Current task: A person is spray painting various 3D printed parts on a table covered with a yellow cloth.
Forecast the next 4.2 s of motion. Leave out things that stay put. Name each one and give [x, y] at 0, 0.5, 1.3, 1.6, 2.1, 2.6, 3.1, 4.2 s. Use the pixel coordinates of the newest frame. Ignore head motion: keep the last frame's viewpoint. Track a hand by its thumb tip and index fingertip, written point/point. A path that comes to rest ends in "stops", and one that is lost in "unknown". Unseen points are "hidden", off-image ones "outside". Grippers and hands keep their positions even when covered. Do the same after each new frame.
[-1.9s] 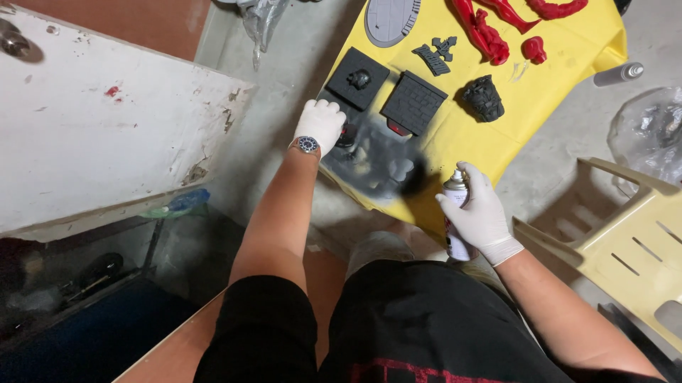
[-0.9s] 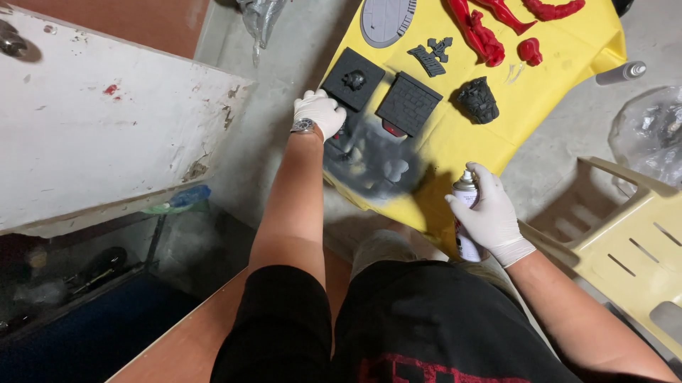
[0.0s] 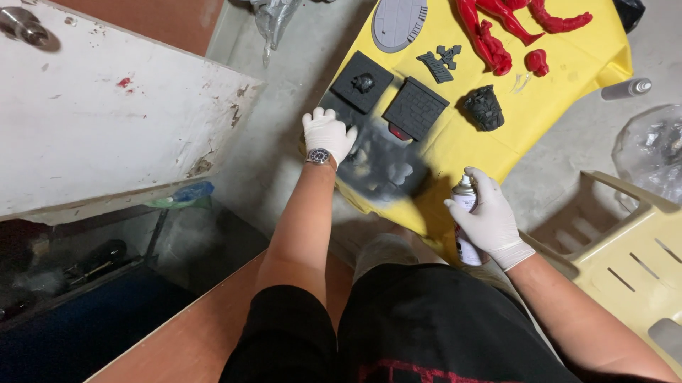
white spray paint can: [466, 220] [470, 223] [461, 225] [444, 222] [358, 174] [349, 180] [344, 175] [348, 191]
small black figurine part: [351, 149] [349, 146] [346, 141] [340, 138] [306, 117] [300, 120] [298, 123] [311, 125]
left hand: [357, 129]/[340, 133] [352, 129]/[339, 132] [346, 143]/[339, 143] [335, 142]/[332, 141] [307, 130]/[305, 130] [299, 134]/[297, 133] [297, 134]/[294, 135] [305, 129]/[304, 130]
right hand: [448, 205]/[466, 170] [452, 209]/[470, 174] [443, 210]/[460, 175] [421, 208]/[435, 172] [334, 168]/[338, 126] [326, 173]/[326, 131] [322, 171]/[321, 131] [344, 200]/[336, 166]

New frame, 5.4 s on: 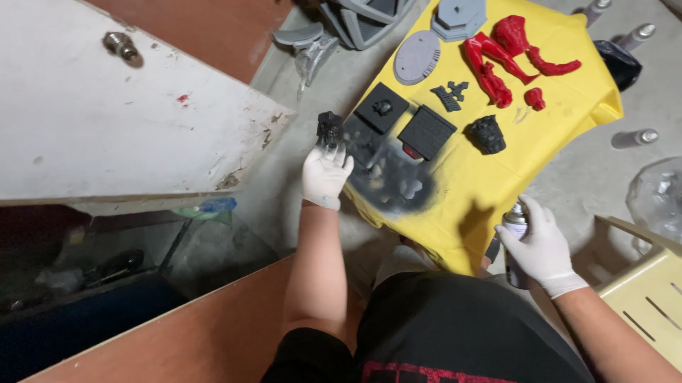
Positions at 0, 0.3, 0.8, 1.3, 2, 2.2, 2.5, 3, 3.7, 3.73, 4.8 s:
white spray paint can: [516, 243] [526, 244] [578, 253] [603, 262] [585, 247] [512, 227] [405, 208] [356, 214] [344, 200] [344, 200] [556, 247]
small black figurine part: [329, 128] [331, 130] [361, 148] [384, 164] [421, 160] [378, 147] [333, 153] [298, 164] [300, 153] [300, 154] [324, 169]
small black clamp: [330, 149] [333, 151] [351, 169] [374, 184] [400, 178] [357, 163] [319, 168] [289, 179] [290, 167] [290, 166] [320, 187]
left hand: [324, 144]/[325, 137] [327, 150]/[327, 143] [357, 164]/[356, 162] [383, 177]/[382, 180] [404, 176]/[409, 177] [369, 159]/[368, 160] [329, 166]/[328, 168] [297, 175]/[296, 176] [301, 168]/[298, 169] [302, 168]/[298, 169] [316, 183]/[317, 175]
right hand: [499, 231]/[520, 197] [510, 232]/[530, 197] [559, 238]/[579, 202] [584, 244]/[607, 208] [564, 230]/[584, 192] [484, 219]/[497, 174] [381, 207]/[380, 164] [336, 214]/[326, 175] [329, 204]/[322, 173] [332, 207]/[325, 173] [535, 239]/[547, 195]

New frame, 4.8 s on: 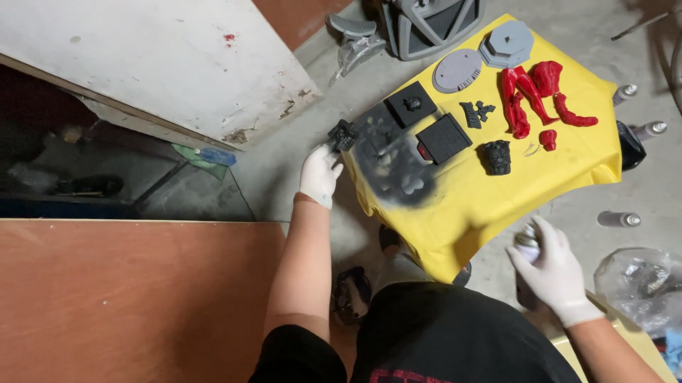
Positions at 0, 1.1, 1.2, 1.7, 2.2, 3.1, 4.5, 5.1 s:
white spray paint can: [526, 264] [563, 298] [567, 303] [588, 356] [547, 370] [546, 357] stops
small black figurine part: [342, 135] [373, 162] [372, 158] [380, 141] [402, 139] [408, 141] [404, 136] [411, 135]
small black clamp: [332, 150] [356, 166] [355, 163] hidden hidden hidden hidden hidden
left hand: [331, 145]/[333, 138] [364, 164]/[364, 163] [365, 161]/[365, 162] [370, 145]/[371, 147] [395, 138]/[393, 138] [400, 137]/[401, 141] [400, 135]/[395, 137] [407, 137]/[402, 136]
right hand: [511, 252]/[533, 217] [554, 277]/[588, 255] [558, 283]/[591, 263] [580, 334]/[625, 340] [546, 347]/[589, 360] [549, 330]/[592, 340] stops

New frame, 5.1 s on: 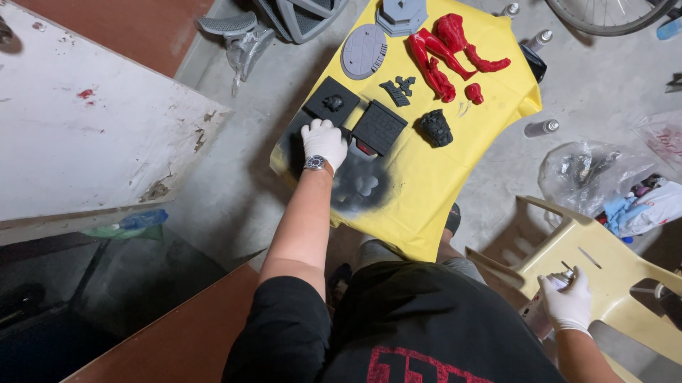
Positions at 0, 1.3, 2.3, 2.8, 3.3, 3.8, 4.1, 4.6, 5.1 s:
white spray paint can: [547, 301] [551, 304] [607, 185] [587, 142] [632, 155] [674, 186] [660, 163] [623, 133] [515, 152]
red figurine arm: [440, 80] [440, 80] [440, 80] [440, 80] [440, 80] [440, 80] [440, 80] [385, 111] [346, 208]
small black clamp: hidden hidden [306, 185] [364, 227] [448, 112] [425, 125] [411, 133] [385, 147] [361, 238]
left hand: [341, 140]/[336, 140] [338, 137]/[333, 137] [309, 184]/[303, 176] [374, 226]/[368, 233] [454, 111]/[445, 108] [427, 74]/[429, 53] [427, 71]/[430, 65] [383, 139]/[385, 133] [356, 231]/[359, 224]
right hand: [542, 276]/[576, 267] [548, 278]/[581, 269] [643, 152]/[666, 142] [600, 109]/[628, 71] [615, 127]/[638, 88] [670, 155]/outside [655, 135]/[667, 107] [611, 101]/[614, 64] [498, 132]/[496, 79]

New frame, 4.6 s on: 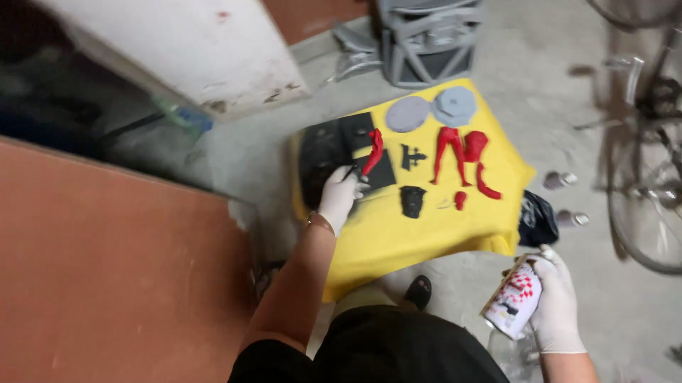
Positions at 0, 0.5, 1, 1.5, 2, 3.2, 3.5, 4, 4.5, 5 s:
white spray paint can: [517, 296] [421, 238] [366, 261] [401, 213] [414, 223] [241, 115] [246, 144] [246, 146] [250, 143] [253, 156]
red figurine arm: [374, 152] [298, 193] [263, 181] [262, 187] [272, 202] [253, 78] [250, 72] [259, 73] [259, 73] [267, 76]
small black clamp: [356, 176] [291, 222] [253, 207] [250, 207] [261, 224] [245, 109] [242, 104] [248, 102] [254, 103] [260, 104]
left hand: [358, 169]/[364, 167] [291, 214]/[298, 212] [255, 198]/[255, 196] [251, 200]/[251, 200] [263, 219]/[262, 217] [250, 108]/[246, 100] [247, 101]/[243, 92] [254, 101]/[251, 92] [255, 98]/[255, 92] [257, 97]/[261, 93]
right hand: [522, 263]/[548, 243] [416, 213]/[442, 178] [369, 237]/[390, 210] [382, 208]/[391, 203] [415, 201]/[435, 181] [222, 96]/[218, 45] [226, 129]/[228, 88] [227, 134]/[228, 91] [233, 131]/[234, 88] [236, 141]/[238, 98]

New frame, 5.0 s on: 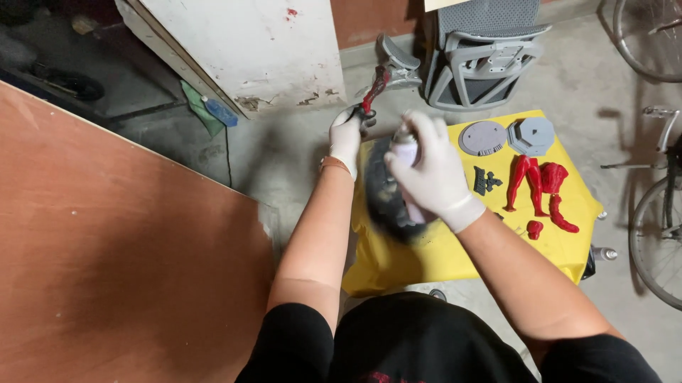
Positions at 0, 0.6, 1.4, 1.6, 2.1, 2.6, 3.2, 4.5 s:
white spray paint can: [409, 173] [422, 167] [445, 153] [451, 145] [429, 160] [433, 165] [437, 175] [430, 169]
red figurine arm: [378, 87] [370, 91] [375, 96] [374, 95] [378, 96] [381, 96] [388, 103] [395, 99]
small black clamp: [362, 115] [358, 121] [364, 127] [362, 125] [369, 127] [372, 128] [376, 131] [376, 122]
left hand: [362, 107]/[365, 104] [358, 115]/[358, 115] [361, 120]/[364, 121] [361, 119]/[365, 121] [365, 118]/[371, 122] [366, 120]/[372, 124] [374, 122]/[375, 123] [376, 118]/[375, 114]
right hand: [389, 155]/[407, 112] [404, 148]/[427, 106] [427, 129]/[457, 88] [434, 122]/[466, 82] [407, 148]/[428, 105] [416, 148]/[438, 110] [417, 157]/[440, 112] [408, 157]/[428, 114]

